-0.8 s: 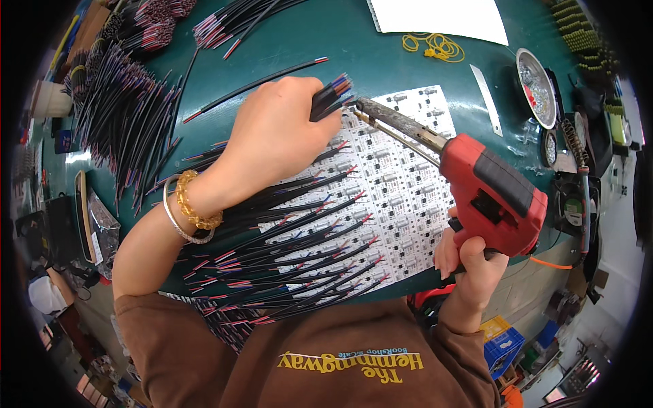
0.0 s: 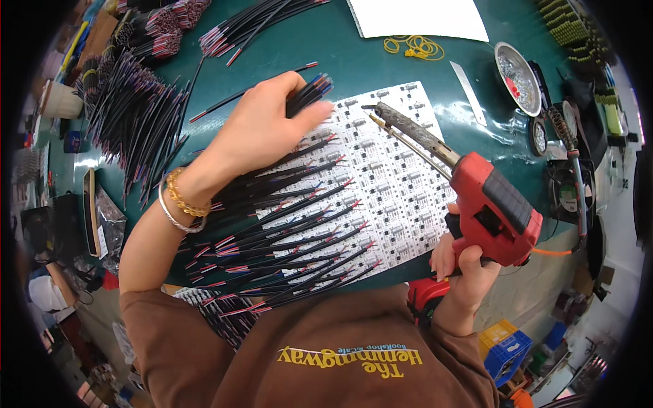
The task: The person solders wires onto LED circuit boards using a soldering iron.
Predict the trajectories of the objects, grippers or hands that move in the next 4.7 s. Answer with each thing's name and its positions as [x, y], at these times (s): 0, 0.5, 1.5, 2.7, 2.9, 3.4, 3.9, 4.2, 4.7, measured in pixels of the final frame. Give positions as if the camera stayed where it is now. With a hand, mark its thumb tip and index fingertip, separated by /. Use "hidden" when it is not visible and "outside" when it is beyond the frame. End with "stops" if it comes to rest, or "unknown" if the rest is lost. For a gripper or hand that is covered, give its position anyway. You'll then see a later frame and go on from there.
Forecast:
red soldering gun: [480, 196] [511, 218] [473, 196] [468, 196] [465, 193] [455, 198] [455, 195] [456, 193] [472, 215]
bundle of black wires: [302, 99] [288, 91] [317, 113] [320, 112] [325, 116] [323, 116] stops
left hand: [322, 103]/[301, 106] [321, 110]/[303, 111] [331, 127]/[305, 128] stops
right hand: [476, 250]/[455, 201] [504, 274]/[476, 219] [473, 253]/[453, 214] [466, 252]/[448, 212] [463, 243]/[445, 213] [426, 260]/[438, 223] [428, 256]/[439, 233] [427, 255]/[438, 226] [454, 262]/[450, 218]

